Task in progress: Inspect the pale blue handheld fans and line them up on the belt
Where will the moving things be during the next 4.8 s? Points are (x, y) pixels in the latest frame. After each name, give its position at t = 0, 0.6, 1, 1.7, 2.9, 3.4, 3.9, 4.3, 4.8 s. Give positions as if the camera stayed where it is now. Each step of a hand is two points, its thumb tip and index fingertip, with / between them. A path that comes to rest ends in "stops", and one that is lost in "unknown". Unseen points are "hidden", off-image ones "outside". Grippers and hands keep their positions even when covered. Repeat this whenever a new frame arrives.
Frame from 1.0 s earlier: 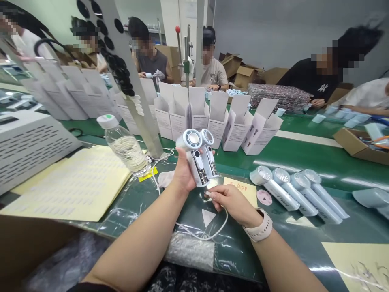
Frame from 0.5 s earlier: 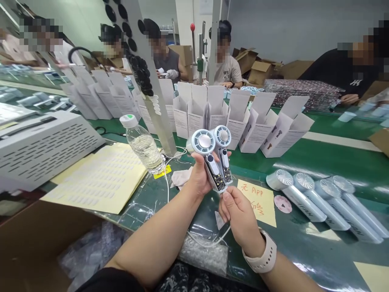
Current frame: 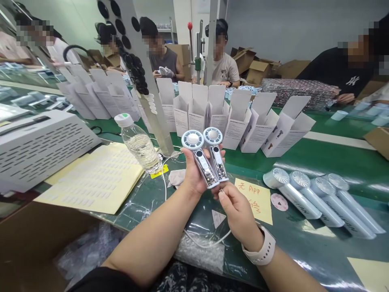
pair of pale blue handheld fans: (206, 156) (209, 157) (210, 157) (219, 164) (248, 195) (256, 221) (252, 215) (250, 215) (246, 210)
white charging cable: (204, 246) (205, 240) (204, 231) stops
small white wiping cloth: (177, 177) (177, 177) (177, 177) (249, 176) (305, 177) (317, 192) (319, 193) (291, 193) (278, 178)
left hand: (185, 146)/(209, 160) (186, 150)/(211, 161) (186, 143)/(211, 159) (200, 149)/(221, 167) (233, 171)/(243, 205) (247, 202)/(258, 231) (247, 188)/(253, 221) (248, 188)/(256, 220) (245, 183)/(255, 213)
right hand: (221, 189)/(219, 201) (226, 184)/(224, 198) (200, 196)/(195, 188) (255, 168)/(248, 167) (295, 165)/(264, 156) (285, 197)/(244, 185) (290, 193)/(251, 179) (263, 203)/(242, 179) (252, 177)/(241, 181)

